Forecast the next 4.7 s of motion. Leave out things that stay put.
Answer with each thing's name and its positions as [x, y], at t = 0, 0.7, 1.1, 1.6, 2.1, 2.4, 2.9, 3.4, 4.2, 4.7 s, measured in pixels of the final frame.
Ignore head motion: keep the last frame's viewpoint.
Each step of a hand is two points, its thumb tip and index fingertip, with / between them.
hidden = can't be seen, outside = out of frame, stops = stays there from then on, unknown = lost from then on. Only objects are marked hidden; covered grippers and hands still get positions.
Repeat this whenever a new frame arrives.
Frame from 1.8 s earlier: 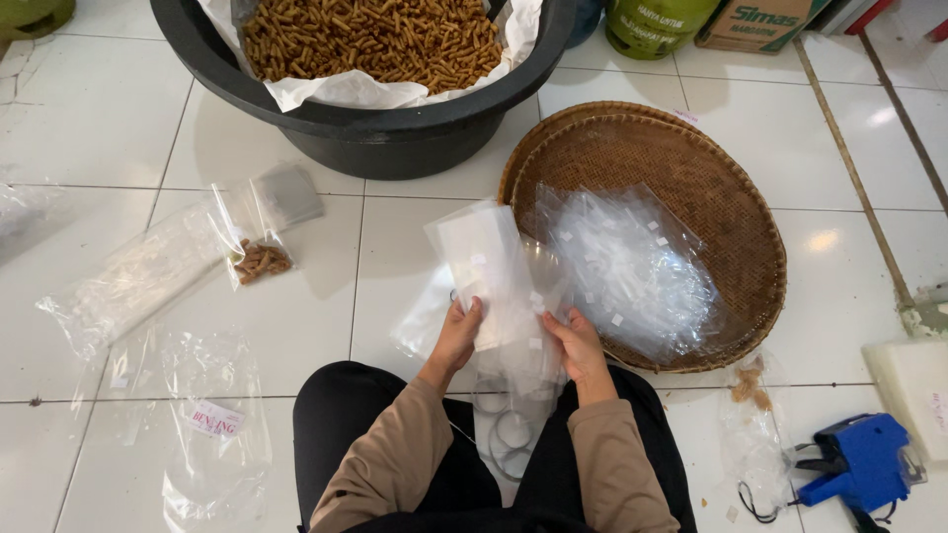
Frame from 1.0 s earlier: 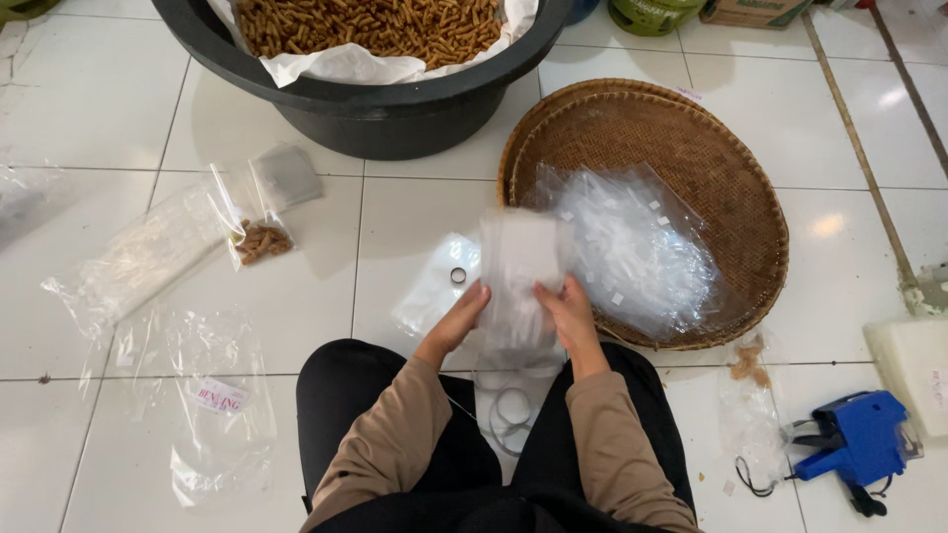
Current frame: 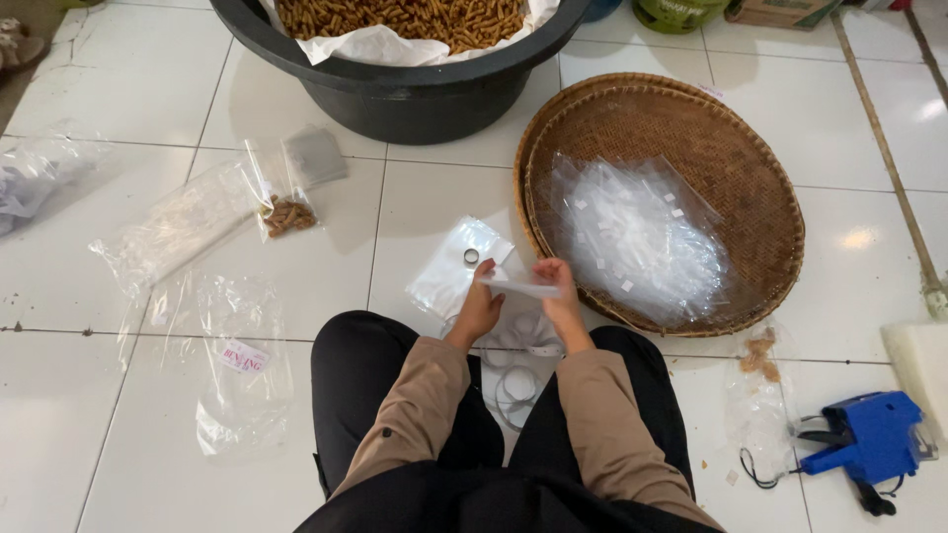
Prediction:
stack of clear plastic bags: [518, 284] [554, 251] [520, 271] [524, 271] [524, 266] [522, 262] [525, 247] [522, 255] [522, 256] [490, 269]
left hand: [504, 291]/[494, 255] [498, 265]/[501, 258] [493, 279]/[489, 258] [502, 284]/[491, 255] [496, 293]/[487, 265] [494, 289]/[486, 263] [504, 295]/[500, 262] [506, 304]/[499, 272] [505, 302]/[499, 272] [478, 259]/[496, 264]
right hand: [529, 274]/[535, 258] [562, 261]/[567, 250] [524, 277]/[527, 265] [527, 277]/[535, 262] [518, 279]/[522, 271] [522, 279]/[527, 273] [537, 282]/[547, 264] [540, 279]/[544, 263] [539, 276]/[541, 259] [517, 286]/[510, 272]

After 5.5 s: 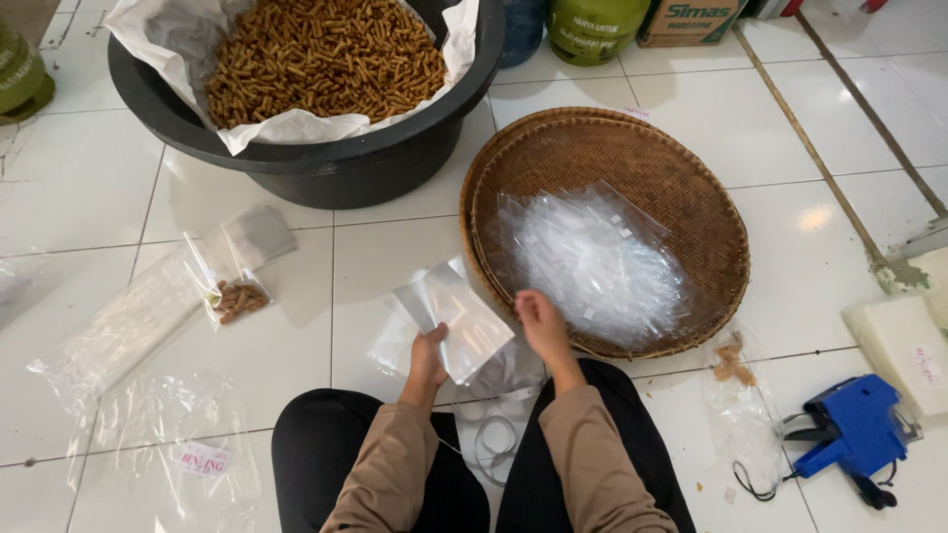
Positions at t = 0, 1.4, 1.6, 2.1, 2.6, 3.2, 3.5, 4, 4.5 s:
stack of clear plastic bags: [455, 321] [469, 312] [481, 318] [479, 323] [479, 322] [468, 322] [478, 324] stops
small bunch of clear plastic bags: hidden [607, 197] [522, 242] [544, 280] [566, 275] hidden hidden hidden hidden
clear plastic bag: hidden hidden hidden hidden hidden [503, 340] [503, 300] hidden hidden
left hand: [445, 321]/[451, 310] [460, 315]/[462, 301] [470, 321]/[475, 302] [472, 321]/[479, 308] [470, 321]/[478, 308] [457, 316]/[465, 304] [467, 320]/[474, 310] stops
right hand: [519, 302]/[519, 296] [606, 231]/[609, 223] [540, 287]/[538, 277] [534, 294]/[534, 290] [590, 285]/[610, 284] [519, 319]/[523, 319] [546, 291]/[550, 299] [502, 313]/[516, 286] [547, 290]/[611, 271]

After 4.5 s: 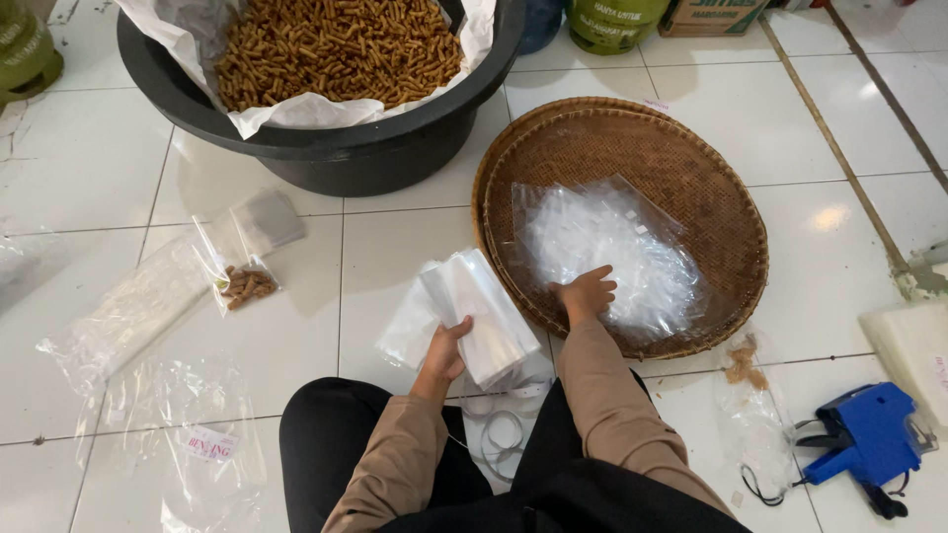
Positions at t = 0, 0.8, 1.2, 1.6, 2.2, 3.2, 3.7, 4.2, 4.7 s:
stack of clear plastic bags: [480, 315] [480, 316] [462, 300] [467, 306] [476, 312] [478, 300] [480, 310] [497, 302] [497, 322]
clear plastic bag: hidden [495, 284] [511, 272] hidden hidden hidden hidden hidden hidden
left hand: [472, 314]/[470, 299] [476, 314]/[476, 298] [452, 302]/[457, 289] [466, 312]/[465, 297] [472, 314]/[470, 303] [465, 301]/[469, 292] [469, 308]/[473, 292] [475, 315]/[466, 292] [488, 328]/[483, 309]
right hand: [548, 283]/[614, 266] [540, 299]/[543, 288] [532, 313]/[537, 288] [503, 335]/[505, 293] [578, 228]/[620, 243] [552, 277]/[550, 283] [512, 308]/[522, 297] [489, 329]/[499, 321] [491, 325]/[496, 312]

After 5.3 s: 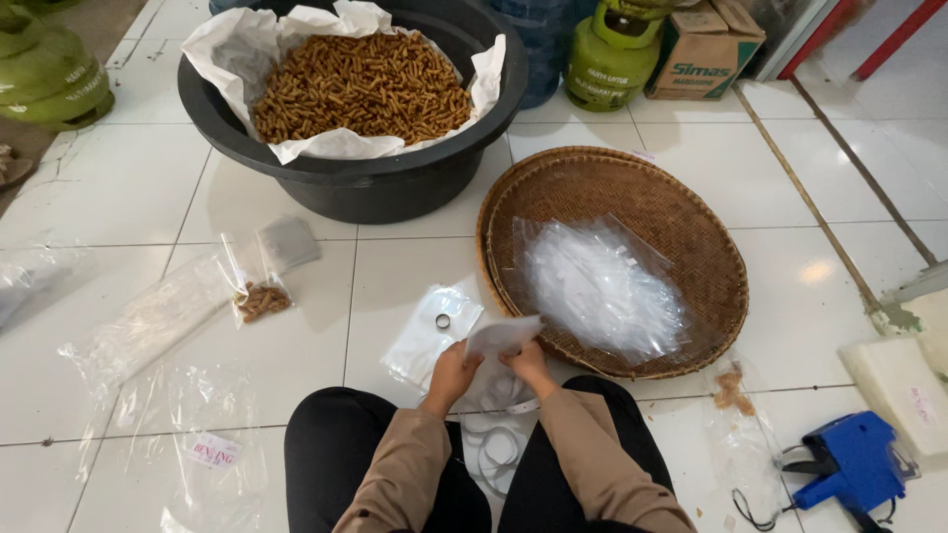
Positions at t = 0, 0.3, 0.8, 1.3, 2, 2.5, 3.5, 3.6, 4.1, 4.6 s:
stack of clear plastic bags: [501, 341] [500, 350] [499, 352] [496, 345] [474, 306] [469, 300] [486, 300] [489, 301] [497, 306] [484, 299]
clear plastic bag: hidden hidden hidden hidden hidden hidden [612, 305] [610, 307] [591, 257] hidden
left hand: [485, 350]/[481, 343] [477, 356]/[473, 342] [478, 361]/[472, 347] [482, 361]/[470, 344] [498, 346]/[492, 333] [486, 339]/[487, 337] [500, 341]/[503, 343] [501, 342]/[504, 343] [513, 345]/[516, 343] [495, 341]/[498, 328]
right hand: [493, 350]/[502, 339] [494, 352]/[499, 340] [497, 352]/[505, 341] [501, 357]/[507, 347] [507, 348]/[509, 325] [562, 299]/[596, 290] [627, 321]/[635, 313] [639, 316]/[642, 306] [600, 303]/[605, 293] [525, 330]/[557, 293]

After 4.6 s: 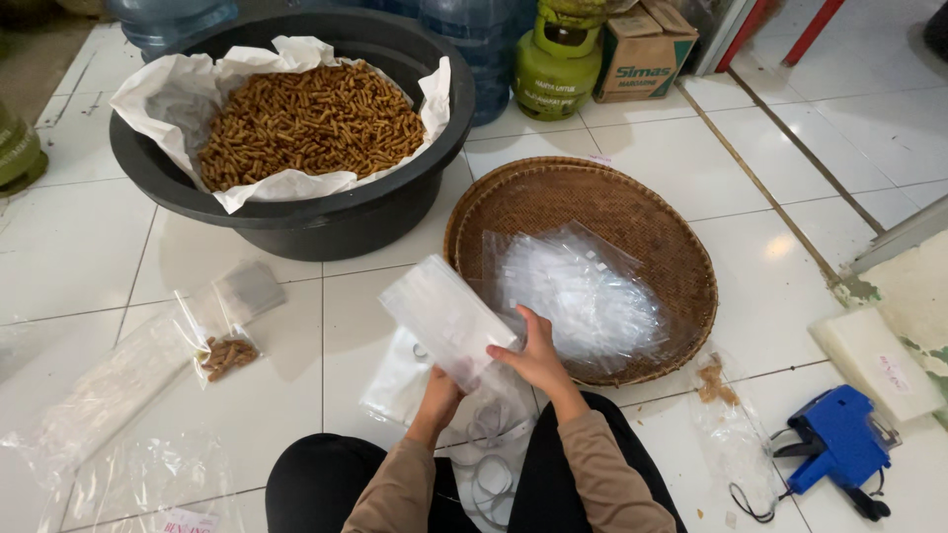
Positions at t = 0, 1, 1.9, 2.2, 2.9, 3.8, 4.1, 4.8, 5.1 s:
stack of clear plastic bags: [449, 321] [449, 322] [475, 354] [464, 347] [436, 368] [460, 371] [465, 362] [453, 360] [453, 355]
clear plastic bag: hidden hidden hidden hidden hidden hidden [598, 248] [476, 365] hidden
left hand: [465, 362]/[467, 348] [449, 355]/[422, 329] [457, 378]/[445, 355] [458, 377]/[449, 365] [430, 374]/[443, 367] [453, 380]/[462, 373] [457, 371]/[466, 361] [462, 370]/[457, 354] [457, 365]/[459, 353]
right hand: [493, 348]/[521, 305] [473, 358]/[481, 331] [477, 371]/[479, 368] [483, 367]/[483, 353] [518, 276]/[516, 276] [557, 305]/[567, 282] [618, 280]/[632, 279] [515, 344]/[529, 334] [576, 337]/[621, 299]

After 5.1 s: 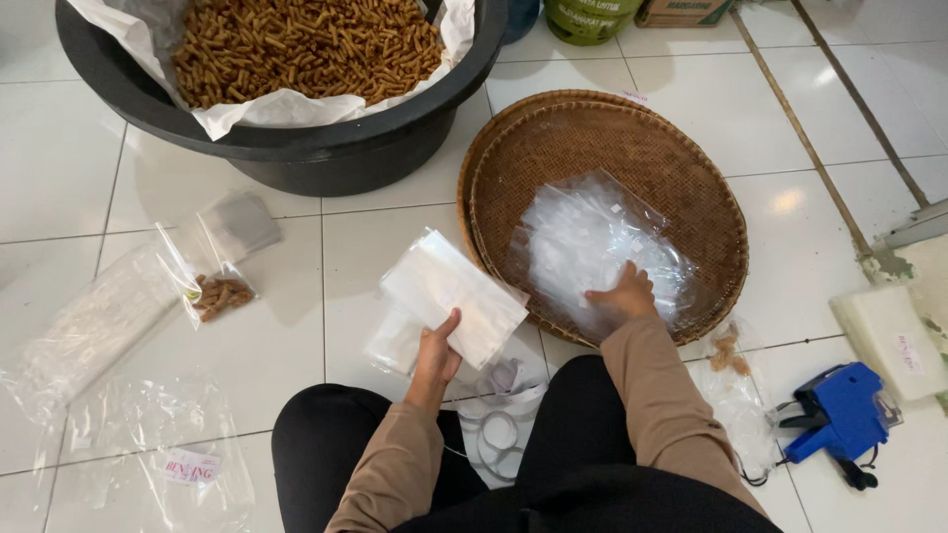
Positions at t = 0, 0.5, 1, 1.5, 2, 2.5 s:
stack of clear plastic bags: [453, 298] [454, 297] [454, 298] [459, 299] [484, 305] [514, 328]
small bunch of clear plastic bags: hidden hidden [583, 269] [557, 223] hidden hidden
left hand: [457, 309]/[459, 296] [458, 310]/[457, 294] [459, 311]/[459, 298] [463, 311]/[459, 294] [484, 320]/[480, 300] [501, 337]/[499, 312]
right hand: [580, 286]/[631, 249] [571, 278]/[590, 275] [616, 280]/[616, 265] [586, 265]/[582, 249] [504, 299]/[505, 283] [500, 194]/[496, 193]

